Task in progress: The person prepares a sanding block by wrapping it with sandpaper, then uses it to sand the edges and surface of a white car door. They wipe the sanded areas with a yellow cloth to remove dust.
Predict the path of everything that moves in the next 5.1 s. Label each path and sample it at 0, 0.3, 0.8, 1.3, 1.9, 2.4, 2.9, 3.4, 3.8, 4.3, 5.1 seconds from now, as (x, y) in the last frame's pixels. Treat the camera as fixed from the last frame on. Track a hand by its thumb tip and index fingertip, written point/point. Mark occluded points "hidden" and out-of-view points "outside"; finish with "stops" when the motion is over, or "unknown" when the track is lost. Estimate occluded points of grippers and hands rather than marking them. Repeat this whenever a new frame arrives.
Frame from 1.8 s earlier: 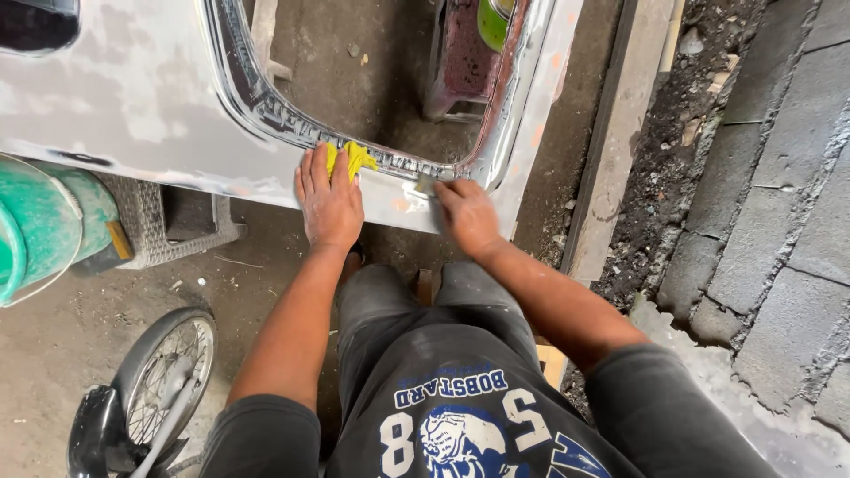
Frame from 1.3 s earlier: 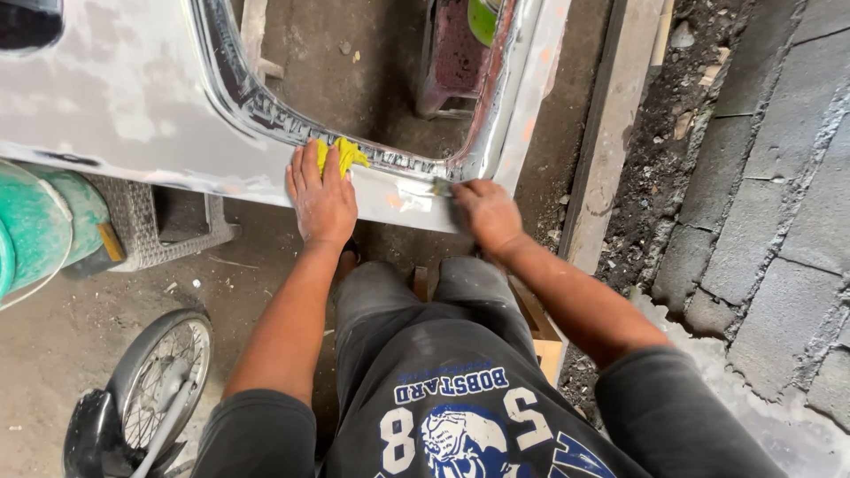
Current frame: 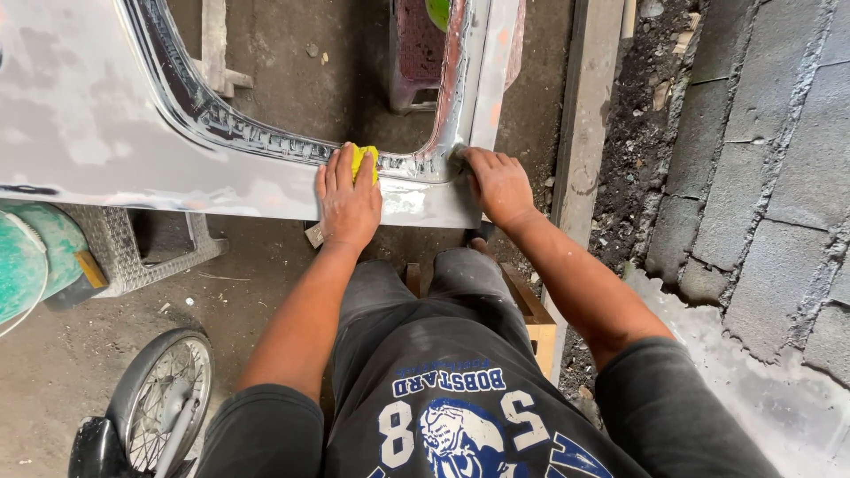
yellow cloth: (363, 163) (365, 163) (364, 163) (364, 165) (364, 163) (362, 165) (360, 160) (356, 158) (357, 158) (408, 189) (414, 190)
small sandpaper-wrapped sanding block: (461, 155) (459, 162) (451, 173) (469, 157) (453, 180) (471, 160) (450, 177) (448, 177) (447, 178) (451, 157) (450, 173)
left hand: (376, 188)/(367, 153) (378, 189)/(369, 154) (377, 188)/(368, 153) (378, 189)/(369, 155) (378, 187)/(369, 153) (377, 191)/(368, 158) (374, 185)/(365, 149) (371, 184)/(362, 150) (371, 184)/(362, 150) (415, 214)/(417, 184) (420, 219)/(423, 187)
right hand: (475, 176)/(463, 150) (469, 186)/(464, 168) (466, 198)/(456, 179) (484, 182)/(464, 162) (460, 198)/(448, 183) (475, 183)/(461, 168) (472, 198)/(451, 176) (452, 194)/(442, 180) (450, 197)/(440, 180) (456, 184)/(440, 165) (461, 197)/(447, 176)

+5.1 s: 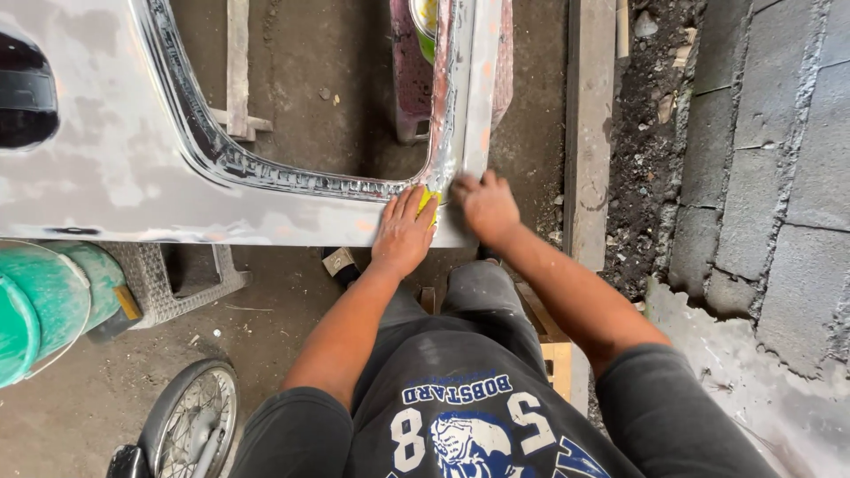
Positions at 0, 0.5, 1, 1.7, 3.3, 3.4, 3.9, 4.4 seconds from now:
yellow cloth: (426, 200) (426, 203) (424, 208) (458, 102) hidden (481, 56) (443, 205) (388, 198)
small sandpaper-wrapped sanding block: (460, 183) (452, 198) (467, 173) (509, 178) (506, 174) (507, 172) (489, 174) (446, 201)
left hand: (433, 228)/(435, 197) (430, 227)/(432, 195) (424, 233)/(427, 201) (455, 120)/(459, 104) (482, 5)/(472, 11) (480, 77)/(480, 55) (430, 226)/(436, 216) (380, 214)/(379, 198)
right hand: (472, 205)/(458, 186) (466, 216)/(448, 199) (480, 203)/(457, 184) (508, 201)/(507, 179) (508, 198)/(507, 178) (507, 195)/(506, 174) (493, 194)/(491, 172) (457, 221)/(442, 200)

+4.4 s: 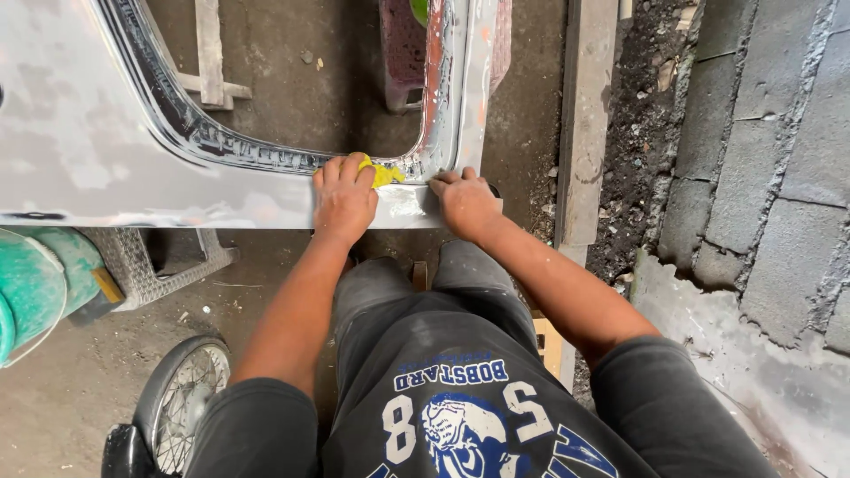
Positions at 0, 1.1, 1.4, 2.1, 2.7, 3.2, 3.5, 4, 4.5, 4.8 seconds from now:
small sandpaper-wrapped sanding block: (440, 178) (446, 172) (453, 163) (456, 169) (457, 168) (452, 182) (443, 188) (438, 162) (428, 181) (447, 163)
right hand: (451, 200)/(436, 178) (460, 194)/(454, 181) (461, 187)/(455, 178) (466, 205)/(449, 177) (468, 206)/(450, 175) (468, 216)/(448, 184) (457, 222)/(438, 189) (445, 190)/(433, 168) (443, 197)/(433, 187) (444, 193)/(447, 184)

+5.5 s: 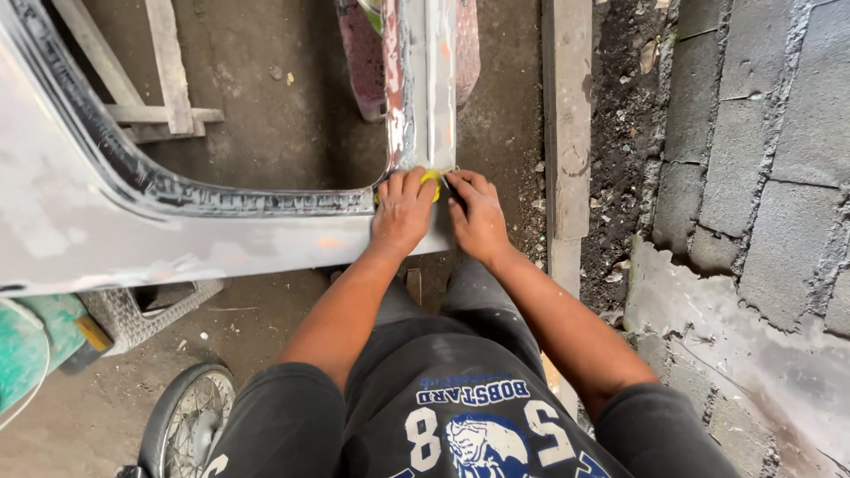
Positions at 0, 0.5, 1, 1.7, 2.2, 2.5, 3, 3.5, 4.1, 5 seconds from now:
yellow cloth: (425, 185) (457, 44) (448, 70) (437, 102) (434, 147) (441, 123) outside (388, 60) (375, 69) (448, 155)
small sandpaper-wrapped sanding block: (449, 181) (462, 167) (460, 171) (471, 138) (472, 152) (468, 142) (444, 141) (423, 112) (408, 58) (435, 74)
left hand: (428, 202)/(433, 184) (454, 63)/(460, 43) unknown
right hand: (453, 205)/(448, 177) (470, 202)/(465, 168) (471, 203)/(463, 171) (476, 171)/(472, 145) (475, 169)/(481, 149) (471, 162)/(476, 146) (460, 162)/(459, 144) (448, 145)/(433, 113) (408, 89)/(413, 54) (442, 105)/(449, 94)

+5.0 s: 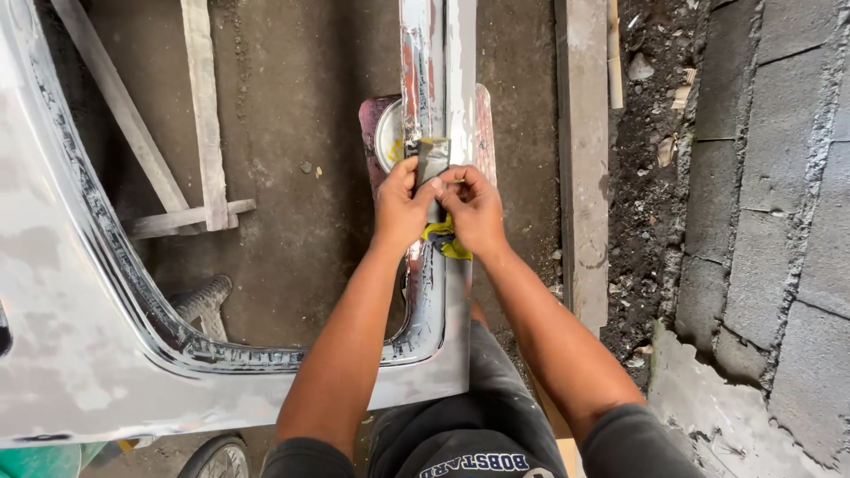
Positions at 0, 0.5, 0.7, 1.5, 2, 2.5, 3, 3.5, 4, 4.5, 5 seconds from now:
yellow cloth: (446, 240) (463, 125) (453, 138) (462, 136) (459, 139) (450, 144) (447, 141) (447, 140) (442, 146) stops
small sandpaper-wrapped sanding block: (432, 159) (410, 137) (404, 129) (412, 85) (415, 105) (408, 97) (413, 92) (412, 85) (408, 84) (411, 67) (410, 58)
left hand: (433, 178)/(424, 156) (411, 158)/(393, 131) (414, 150)/(388, 125) (429, 117)/(417, 90) (428, 130)/(416, 106) (420, 126)/(413, 103) (423, 127)/(416, 101) (420, 121)/(414, 94) (414, 122)/(408, 97) (418, 109)/(411, 84) (416, 102)/(411, 78)
right hand: (439, 191)/(446, 179) (459, 155)/(465, 123) (445, 148)/(465, 129) (458, 128)/(478, 125) (455, 134)/(475, 127) (444, 143)/(473, 114) (444, 152)/(453, 113) (443, 153)/(450, 112) (436, 165)/(442, 119) stops

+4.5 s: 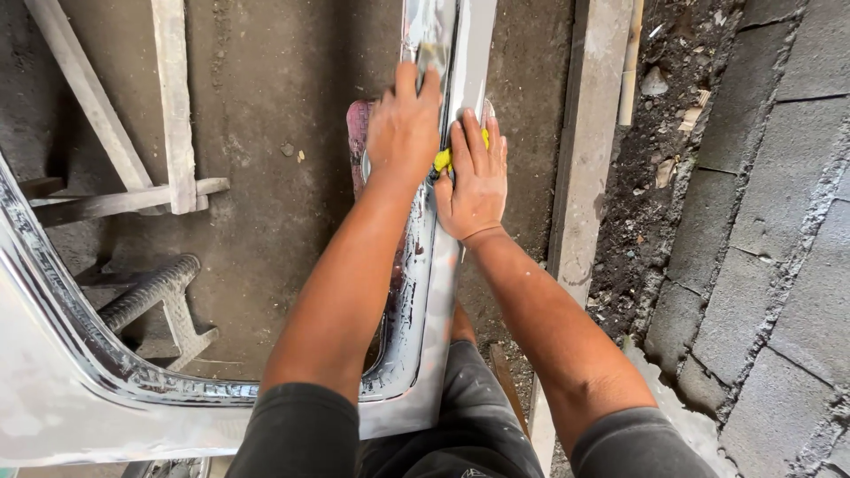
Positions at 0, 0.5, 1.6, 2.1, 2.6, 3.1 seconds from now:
yellow cloth: (456, 154) (454, 157) (455, 165) (449, 191) (426, 240) (448, 262)
small sandpaper-wrapped sanding block: (430, 60) (431, 48) (427, 85) (412, 292) (395, 333) (411, 331)
left hand: (433, 107)/(428, 78) (431, 98)/(428, 71) (423, 130)/(423, 96) (406, 324)/(409, 299) (384, 364)/(395, 340) (417, 359)/(413, 337)
right hand: (447, 175)/(457, 124) (444, 178)/(455, 127) (447, 185)/(454, 137) (434, 216)/(439, 167) (424, 253)/(417, 218) (449, 277)/(444, 241)

